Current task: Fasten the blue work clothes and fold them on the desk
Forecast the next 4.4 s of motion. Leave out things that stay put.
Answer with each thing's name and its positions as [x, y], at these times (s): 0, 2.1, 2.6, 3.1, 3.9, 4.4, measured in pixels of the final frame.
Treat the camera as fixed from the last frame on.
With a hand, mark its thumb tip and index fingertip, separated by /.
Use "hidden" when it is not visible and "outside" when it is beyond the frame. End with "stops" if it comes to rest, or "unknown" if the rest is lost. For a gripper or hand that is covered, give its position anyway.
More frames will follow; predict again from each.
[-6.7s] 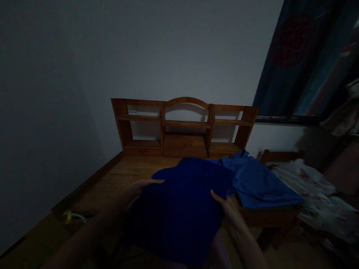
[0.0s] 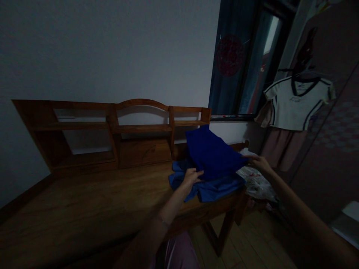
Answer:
dark blue work garment: [213, 155] [214, 173] [211, 177] [209, 177] [208, 179] [209, 175]
left hand: [206, 170]/[202, 170] [201, 193]/[201, 184] [202, 164]/[199, 159] [191, 171]/[190, 165] stops

